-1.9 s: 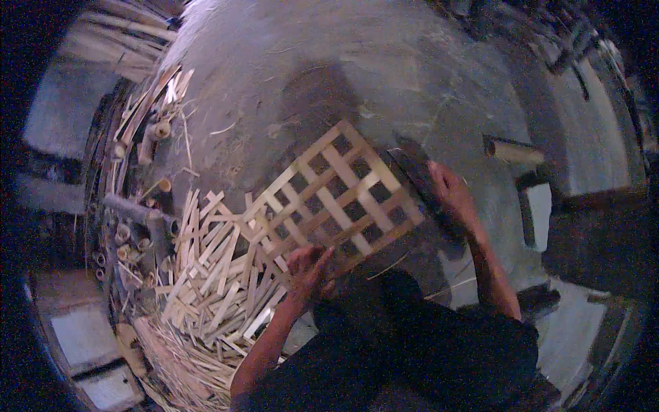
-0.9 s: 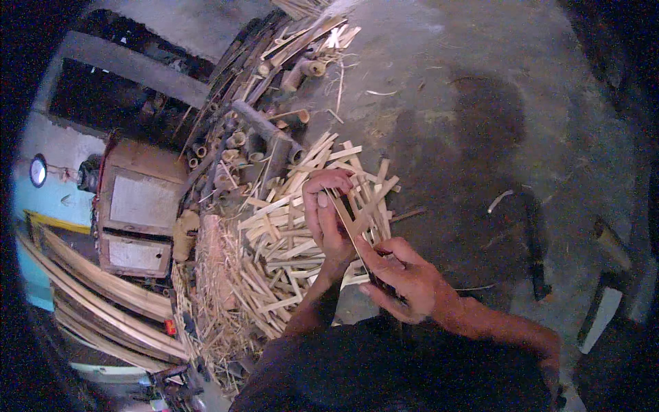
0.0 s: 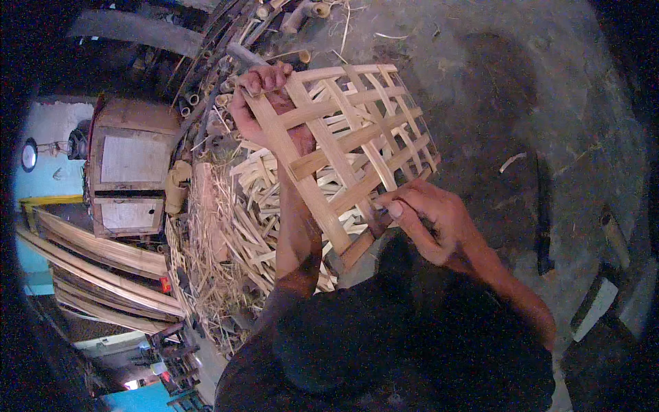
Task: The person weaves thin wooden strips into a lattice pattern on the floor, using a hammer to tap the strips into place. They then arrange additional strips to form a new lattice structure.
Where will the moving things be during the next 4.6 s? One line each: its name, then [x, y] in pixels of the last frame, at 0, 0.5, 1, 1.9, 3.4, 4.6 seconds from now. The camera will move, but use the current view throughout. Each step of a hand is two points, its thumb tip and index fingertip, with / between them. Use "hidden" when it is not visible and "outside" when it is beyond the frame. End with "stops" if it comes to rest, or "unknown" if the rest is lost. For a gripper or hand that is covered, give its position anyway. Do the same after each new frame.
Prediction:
woven bamboo lattice: [348, 146] [376, 122] [439, 109] [474, 136] [480, 133] [480, 133]
dark machete-like knife: [544, 216] [544, 216] [544, 216] [545, 213] [487, 188] [546, 197]
left hand: [233, 90]/[253, 94] [252, 94]/[281, 95] [365, 95]/[355, 77] [427, 190]/[428, 170] [433, 186]/[437, 172] [442, 200]/[447, 185]
right hand: [396, 213]/[389, 203] [370, 248]/[372, 219] [461, 198]/[462, 182] [542, 234]/[554, 215] [505, 212]/[509, 208] [533, 222]/[544, 219]

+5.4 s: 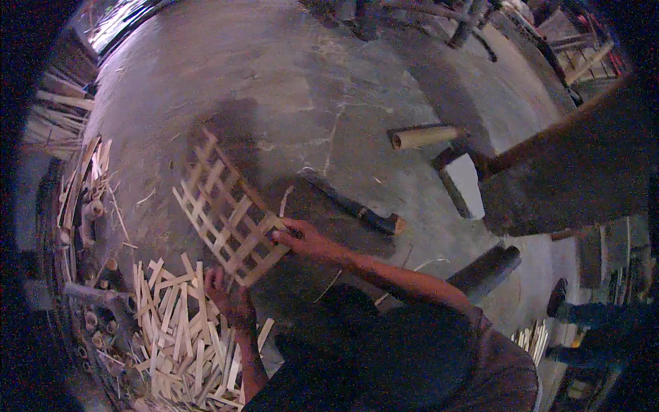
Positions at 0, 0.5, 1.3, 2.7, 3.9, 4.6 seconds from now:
woven bamboo lattice: [229, 208] [188, 231] [240, 223] [377, 91] stops
left hand: [243, 284]/[222, 269] [216, 282]/[197, 263] [225, 266]/[230, 251] [294, 305]/[288, 296] [267, 395]/[255, 407] outside
right hand: [276, 244]/[267, 229] [300, 259]/[292, 238] [314, 257]/[315, 252] [338, 224]/[335, 221] [326, 268]/[324, 264] [325, 269]/[324, 270]

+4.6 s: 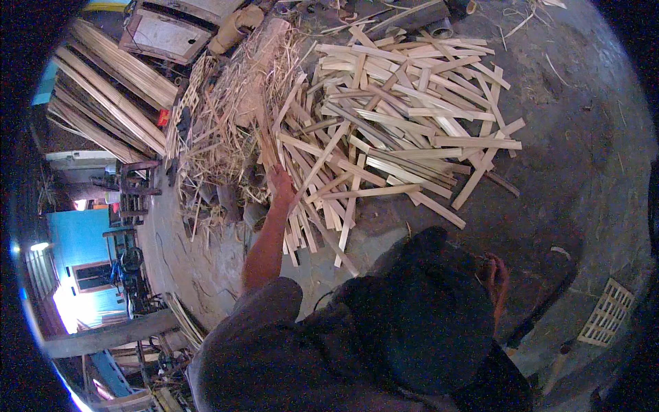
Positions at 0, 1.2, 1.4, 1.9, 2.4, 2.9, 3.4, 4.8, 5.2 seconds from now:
bunch of bamboo strips: [272, 154] [279, 153] [273, 148] [270, 147] [248, 148] [233, 142] [232, 138] [392, 37] [541, 86]
flat bamboo strip: hidden hidden hidden hidden hidden hidden hidden [427, 11] [560, 60]
flat bamboo strip: hidden hidden hidden hidden hidden hidden [557, 300] [510, 200] [538, 180]
left hand: [281, 162]/[284, 166] [303, 167]/[301, 167] [292, 165]/[288, 162] [282, 162]/[275, 162] [267, 156]/[258, 154] [261, 135]/[257, 135] [272, 129]/[270, 130] [406, 48]/[413, 38] [557, 100]/[562, 95]
right hand: [492, 261]/[488, 257] [489, 262]/[485, 258] [486, 262]/[484, 258] [490, 259]/[489, 255] [488, 245]/[489, 239] [525, 316]/[538, 317] [534, 310]/[548, 303] [496, 242]/[499, 229] [489, 215]/[496, 193]

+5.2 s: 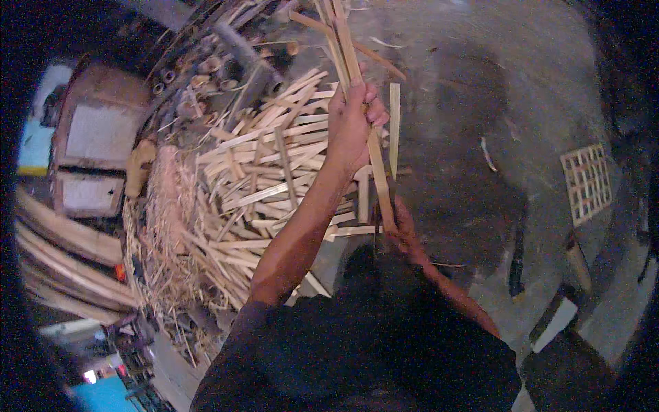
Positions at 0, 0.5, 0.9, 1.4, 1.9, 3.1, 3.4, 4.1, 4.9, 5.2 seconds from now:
bunch of bamboo strips: [352, 77] [437, 157] [444, 155] hidden hidden hidden hidden hidden hidden hidden
flat bamboo strip: hidden hidden hidden [450, 157] [448, 177] [441, 191] stops
flat bamboo strip: [348, 43] [453, 141] [459, 149] [460, 155] [464, 173] [480, 212] [468, 208] [454, 205] stops
flat bamboo strip: [394, 154] [513, 209] [513, 209] [513, 209] [513, 209] [513, 209] [513, 209] [513, 209] [468, 206] [467, 210]
flat bamboo strip: hidden hidden hidden [482, 155] [522, 164] stops
flat bamboo strip: hidden hidden hidden [481, 140] [499, 137] stops
flat bamboo strip: hidden [509, 184] [464, 184] [535, 191] [540, 211] stops
flat bamboo strip: hidden hidden hidden [529, 202] [539, 216] stops
left hand: [360, 80]/[369, 70] [434, 176]/[439, 180] [444, 191]/[446, 191] [429, 196]/[433, 197] [422, 217]/[420, 212] [431, 218]/[437, 192] [424, 218]/[431, 193] [432, 224]/[437, 196] [446, 225]/[457, 201] [446, 225]/[462, 211]
right hand: [390, 210]/[387, 188] [505, 208]/[502, 201] [449, 214]/[456, 201] [525, 200]/[523, 198] [476, 194]/[482, 179] [472, 234]/[478, 226] [459, 225]/[471, 208] [474, 221]/[485, 210] [457, 214]/[466, 212] [458, 217]/[465, 217]

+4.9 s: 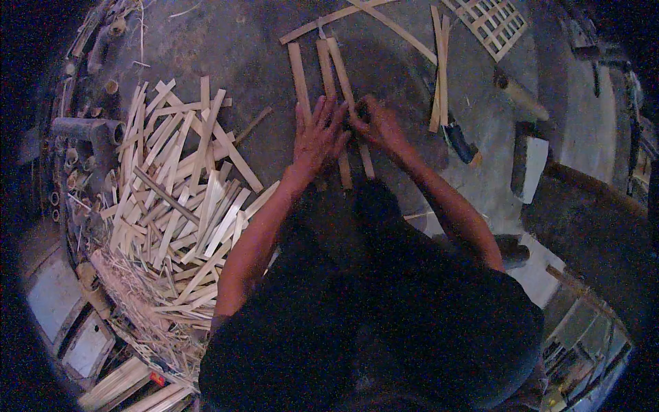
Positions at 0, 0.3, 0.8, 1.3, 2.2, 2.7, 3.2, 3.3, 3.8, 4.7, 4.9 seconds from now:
flat bamboo strip: [396, 28] [396, 28] [379, 15] outside [381, 93] [381, 100] stops
flat bamboo strip: [442, 66] [442, 66] [442, 66] [442, 66] [442, 66] [434, 56] [452, 60] [456, 62] [324, 57] [368, 96] [368, 94]
left hand: [347, 133]/[343, 103] [348, 133]/[354, 109] [349, 131]/[355, 109] [349, 140]/[353, 114] [351, 135]/[354, 111] [376, 128]/[381, 104] [373, 129]/[383, 105] [374, 129]/[382, 104] [317, 43]/[343, 53] [361, 126]/[360, 97] [361, 126]/[361, 95]
right hand: [352, 115]/[361, 107] [355, 117]/[364, 112] [411, 53]/[414, 39] [410, 33]/[411, 37] [386, 143]/[389, 113] [414, 109]/[427, 93] [450, 102]/[453, 98] [456, 108]/[463, 96] [402, 132]/[400, 106] [381, 161]/[380, 135] [379, 158]/[379, 132]

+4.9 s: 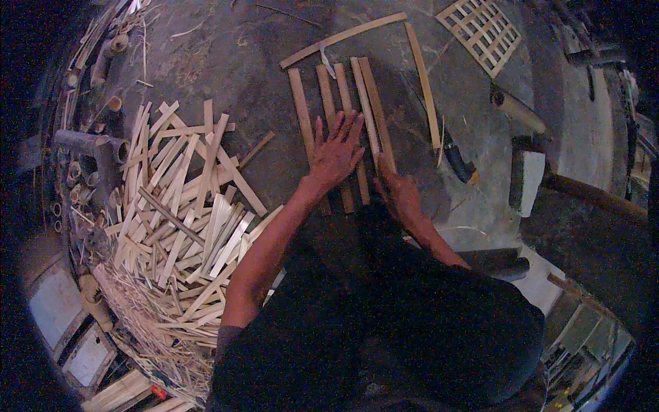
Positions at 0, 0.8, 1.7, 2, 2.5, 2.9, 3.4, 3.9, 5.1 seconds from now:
flat bamboo strip: [307, 137] [307, 137] [307, 137] [307, 137] [307, 137] [307, 137] [298, 146] [291, 146] [290, 146]
flat bamboo strip: [334, 137] [334, 137] [334, 137] [329, 138] [327, 140] [325, 141] [324, 142] [310, 145] [312, 145]
flat bamboo strip: [369, 121] [365, 125] [352, 105] [346, 122] [346, 126] [345, 129] [345, 129] [345, 129] [336, 134]
left hand: [362, 149]/[362, 118] [362, 149]/[369, 126] [353, 149]/[349, 123] [342, 146]/[336, 118] unknown
right hand: [380, 180]/[380, 155] [378, 184]/[376, 156] [367, 179]/[368, 152] [358, 180]/[353, 162] [367, 168]/[363, 143] [367, 173]/[357, 148] [346, 196]/[332, 174] [340, 193]/[321, 174] [364, 171]/[356, 150]

